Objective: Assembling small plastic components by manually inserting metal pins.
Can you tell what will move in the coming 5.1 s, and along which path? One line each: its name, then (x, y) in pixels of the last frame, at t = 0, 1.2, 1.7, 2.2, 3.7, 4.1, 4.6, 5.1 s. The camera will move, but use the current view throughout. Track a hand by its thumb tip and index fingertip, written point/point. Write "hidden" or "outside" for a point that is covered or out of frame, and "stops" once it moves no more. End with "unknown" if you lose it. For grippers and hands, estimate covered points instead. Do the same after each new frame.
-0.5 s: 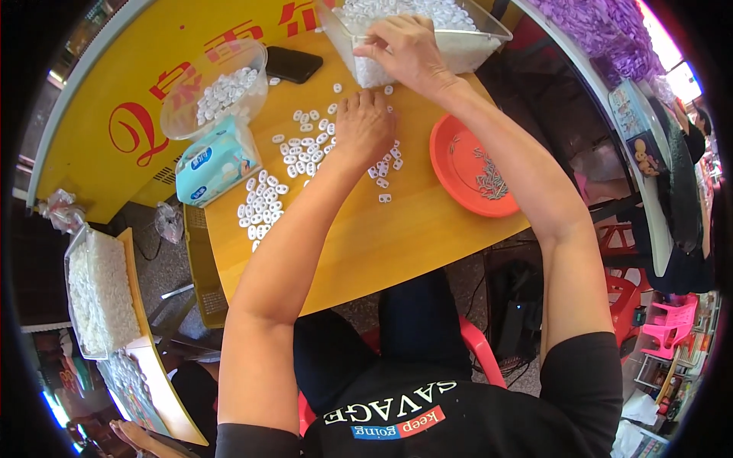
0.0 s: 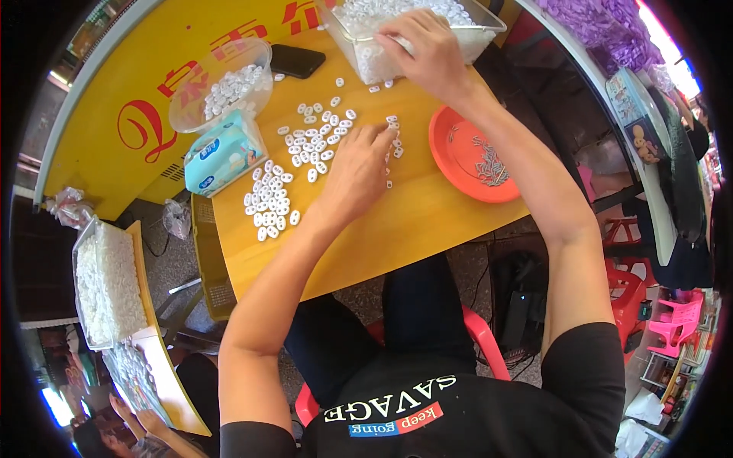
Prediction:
bunch of white oval plastic pieces: (316, 137) (316, 137) (316, 137) (316, 137) (330, 151) (299, 151) stops
left hand: (373, 158)/(387, 134) (362, 190)/(368, 172) (372, 186)/(375, 175) (369, 186)/(371, 173) (322, 129)/(330, 120) (331, 147)/(337, 132) (354, 230)/(358, 218) (357, 231)/(361, 220)
right hand: (375, 47)/(381, 42) (363, 96)/(375, 97) (367, 95)/(373, 97) (382, 126)/(376, 114) (395, 195)/(390, 189) (396, 191)/(389, 185) (399, 188)/(392, 180) (391, 194)/(393, 186)

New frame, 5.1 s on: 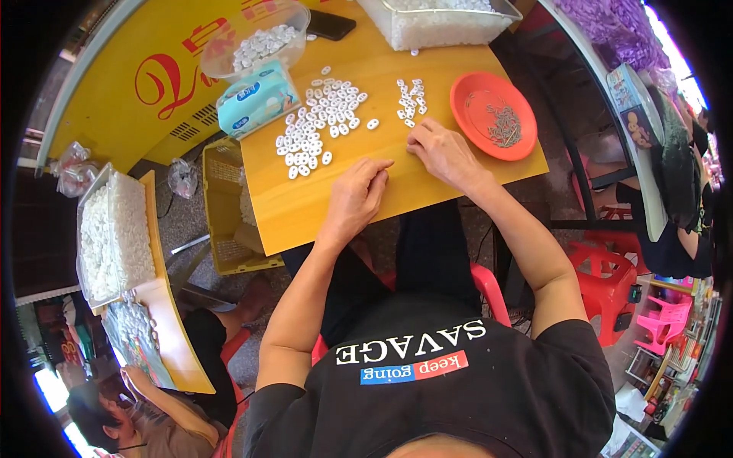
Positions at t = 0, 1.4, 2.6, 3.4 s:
small white plastic component: (410, 149) (396, 157) (389, 171) (389, 172)
right hand: (414, 147)/(416, 140) (406, 160)/(400, 156) (500, 130)/(500, 128) (493, 138)/(497, 137)

